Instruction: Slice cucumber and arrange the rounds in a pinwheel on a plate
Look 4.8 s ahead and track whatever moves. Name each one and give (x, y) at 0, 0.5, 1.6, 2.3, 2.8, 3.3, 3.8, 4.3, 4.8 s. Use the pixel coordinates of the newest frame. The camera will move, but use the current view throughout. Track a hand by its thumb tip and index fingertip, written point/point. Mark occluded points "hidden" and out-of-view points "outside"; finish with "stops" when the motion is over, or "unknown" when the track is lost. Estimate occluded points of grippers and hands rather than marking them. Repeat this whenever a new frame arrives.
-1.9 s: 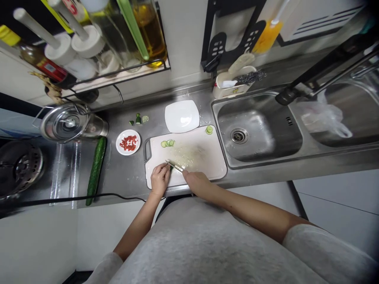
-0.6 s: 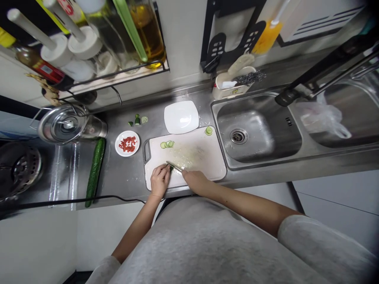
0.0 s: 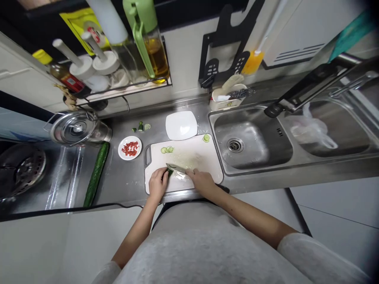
kitchen knife with black handle: (184, 171) (192, 170) (201, 170) (185, 171) (182, 174) (180, 175) stops
thin cucumber round: hidden (176, 165) (172, 148) stops
left hand: (166, 172)/(167, 168) (177, 165)/(174, 163) (172, 150)/(172, 147) (166, 174)/(168, 171) stops
right hand: (195, 176)/(188, 172) (202, 171)/(194, 165) (212, 177)/(207, 170) (193, 180)/(192, 178) (193, 185)/(188, 182) (192, 186)/(187, 183) (190, 187)/(185, 184) (187, 184)/(184, 181) (186, 182)/(184, 181)

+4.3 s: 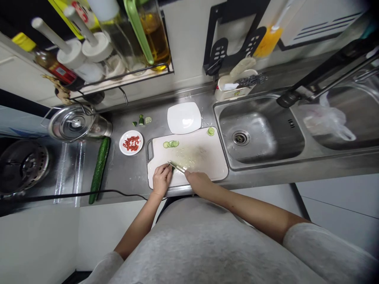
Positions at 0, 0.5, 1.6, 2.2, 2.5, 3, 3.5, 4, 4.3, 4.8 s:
kitchen knife with black handle: (181, 169) (181, 169) (184, 167) (195, 168) (197, 170) (203, 167) (206, 163) (190, 168) (185, 170) (183, 170)
thin cucumber round: hidden hidden hidden (180, 162) (182, 159) (177, 143) stops
left hand: (170, 170)/(172, 167) (170, 170)/(173, 167) (170, 170)/(172, 166) (180, 166)/(176, 158) (181, 162)/(179, 160) (176, 143)/(176, 141) (174, 145)/(173, 143) (169, 171)/(171, 166) stops
right hand: (191, 179)/(188, 176) (190, 177)/(187, 176) (195, 174)/(190, 172) (203, 169)/(198, 163) (208, 172)/(202, 166) (216, 175)/(210, 169) (214, 172)/(212, 169) (196, 175)/(197, 176) (194, 179)/(193, 178) (195, 182)/(191, 180)

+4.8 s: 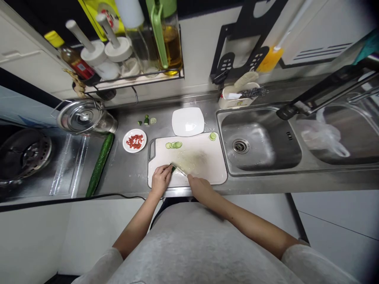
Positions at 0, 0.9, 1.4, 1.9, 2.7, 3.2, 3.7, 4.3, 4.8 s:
kitchen knife with black handle: (184, 171) (181, 170) (181, 169) (180, 168) (180, 169) (185, 167) (195, 169) (206, 174) (208, 173)
thin cucumber round: hidden hidden hidden hidden hidden hidden (182, 164) (181, 145) (182, 145)
left hand: (170, 170)/(173, 166) (170, 171)/(173, 166) (170, 170)/(173, 167) (170, 170)/(173, 166) (170, 170)/(173, 166) (166, 166)/(165, 159) (183, 165)/(181, 164) (179, 145)/(181, 143) (179, 144)/(180, 144)
right hand: (195, 184)/(190, 182) (192, 184)/(187, 178) (190, 178)/(186, 178) (189, 178)/(186, 178) (188, 177)/(185, 177) (196, 172)/(191, 168) (205, 170)/(197, 164) (220, 181)/(212, 172) (221, 180)/(214, 172)

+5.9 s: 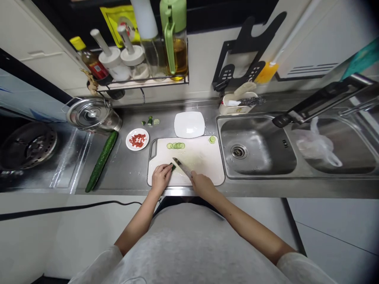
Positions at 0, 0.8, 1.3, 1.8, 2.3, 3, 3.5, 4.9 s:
kitchen knife with black handle: (187, 170) (184, 171) (181, 170) (181, 169) (180, 168) (180, 168) (178, 168) (191, 169)
left hand: (170, 169)/(173, 165) (171, 170)/(173, 166) (171, 170)/(173, 167) (171, 170)/(173, 167) (171, 170)/(173, 167) (171, 169)/(173, 167) (171, 169)/(174, 166) (180, 165)/(183, 162)
right hand: (192, 178)/(192, 178) (195, 183)/(189, 181) (192, 182)/(187, 181) (191, 182)/(187, 179) (189, 178)/(186, 177) (187, 177)/(184, 177) (187, 178)/(184, 177) (200, 172)/(196, 172)

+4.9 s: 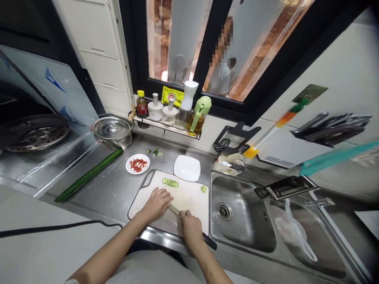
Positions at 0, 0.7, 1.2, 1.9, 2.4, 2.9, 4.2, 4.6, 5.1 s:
kitchen knife with black handle: (177, 211) (190, 215) (192, 221) (192, 208) (195, 209) (197, 210) (201, 217) (200, 214) (179, 213)
partly cut cucumber: hidden hidden hidden (153, 205) (146, 177) (146, 180) stops
thin cucumber round: hidden (175, 189) (177, 186) (177, 184) (177, 184) (177, 184) (176, 185) (174, 185) (160, 201)
left hand: (169, 203)/(173, 201) (173, 188)/(174, 188) (177, 182)/(177, 183) (149, 211)/(152, 201) (149, 178)/(147, 171) (151, 179)/(146, 171) (176, 186)/(176, 183) (173, 187)/(174, 185) (155, 200)/(158, 197)
right hand: (185, 218)/(181, 217) (202, 226)/(196, 220) (201, 231)/(197, 225) (198, 217)/(196, 214) (200, 219)/(199, 216) (202, 221)/(200, 218) (206, 229)/(205, 225) (205, 227)/(204, 222) (186, 223)/(186, 223)

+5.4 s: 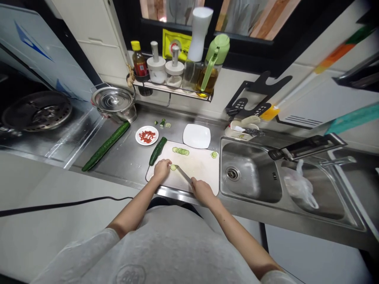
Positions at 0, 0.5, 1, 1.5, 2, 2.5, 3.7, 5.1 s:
kitchen knife with black handle: (187, 177) (183, 176) (182, 176) (182, 175) (182, 176) (186, 182) (198, 177) (200, 178)
thin cucumber round: (187, 152) (187, 152) (187, 152) (187, 152) (187, 152) (187, 152) (187, 152) (177, 164)
thin cucumber round: (173, 167) (173, 168) (173, 167) (174, 168) (174, 168) (173, 167) (165, 164) hidden
left hand: (168, 166)/(171, 164) (169, 166)/(172, 165) (169, 166)/(172, 165) (169, 166)/(172, 165) (169, 166)/(172, 165) (169, 166)/(172, 164) (162, 163)/(164, 163) (175, 163)/(177, 161)
right hand: (193, 184)/(193, 184) (190, 184)/(189, 182) (190, 183)/(188, 182) (192, 186)/(187, 183) (192, 185)/(187, 182) (197, 192)/(192, 188) (203, 186)/(203, 185) (205, 189)/(205, 185)

